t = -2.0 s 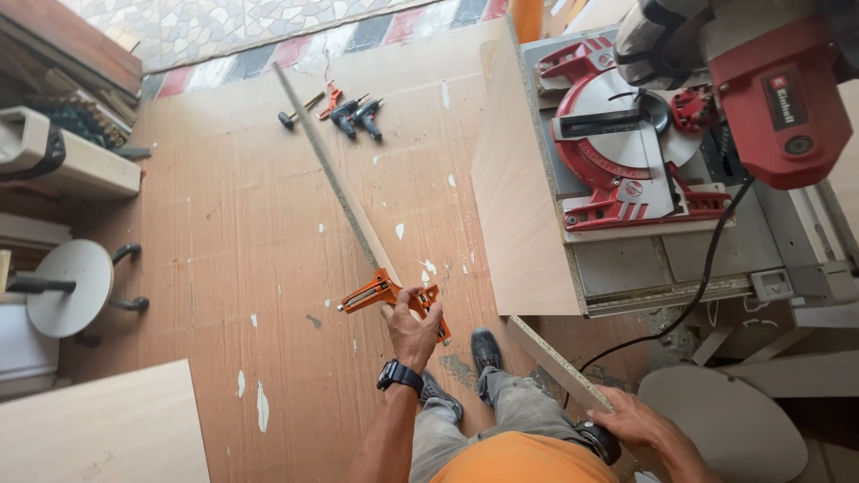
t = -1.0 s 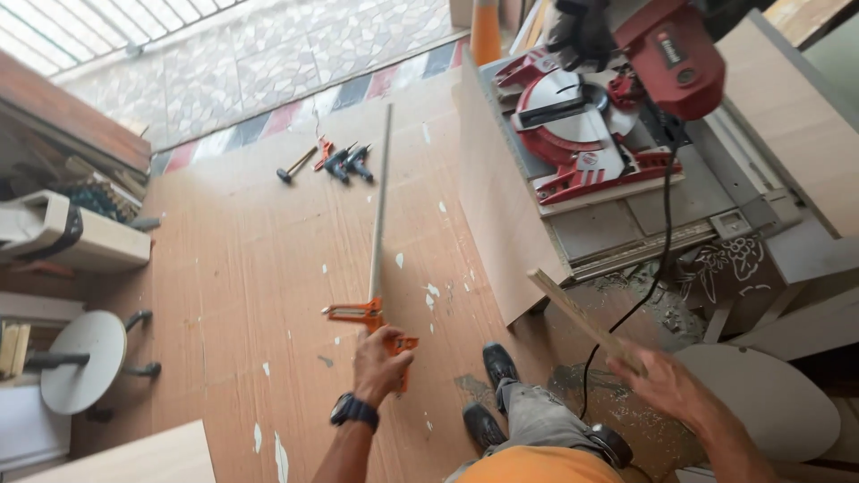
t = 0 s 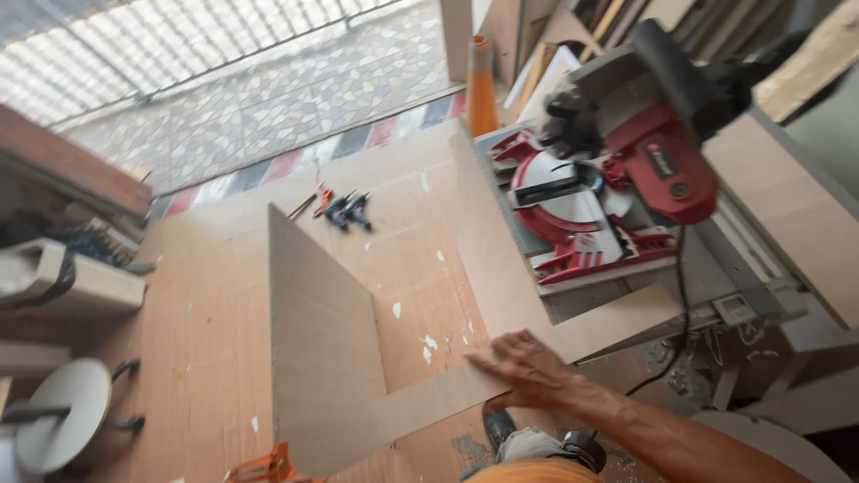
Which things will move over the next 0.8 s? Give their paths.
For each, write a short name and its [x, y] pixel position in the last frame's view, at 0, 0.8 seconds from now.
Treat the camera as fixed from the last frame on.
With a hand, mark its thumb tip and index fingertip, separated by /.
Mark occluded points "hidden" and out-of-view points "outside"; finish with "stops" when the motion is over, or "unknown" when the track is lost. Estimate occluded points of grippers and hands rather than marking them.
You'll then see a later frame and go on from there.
narrow plywood strip: [528, 358] [592, 313]
right hand: [483, 413]/[467, 353] [530, 365]/[520, 307]

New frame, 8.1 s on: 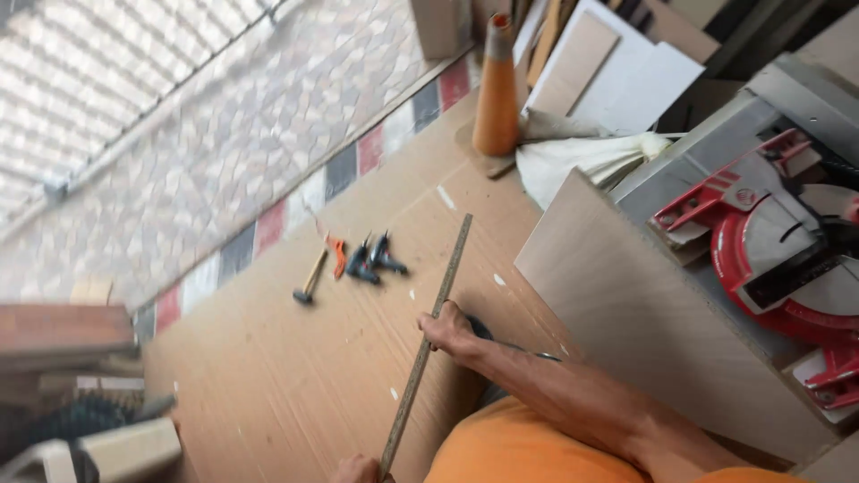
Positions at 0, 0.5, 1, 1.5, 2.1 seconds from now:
large plywood panel: [427, 346] [462, 266] [465, 253] [471, 242] [415, 295]
orange corner clamp: hidden hidden hidden [316, 328] [314, 375]
left hand: [384, 478]/[376, 477] [385, 334]/[361, 328] [381, 314]/[365, 313] [388, 317]/[386, 297] outside
right hand: [425, 323]/[429, 331] [473, 231]/[495, 233] [476, 222]/[491, 231] [471, 205]/[485, 240] [392, 427]/[414, 426]

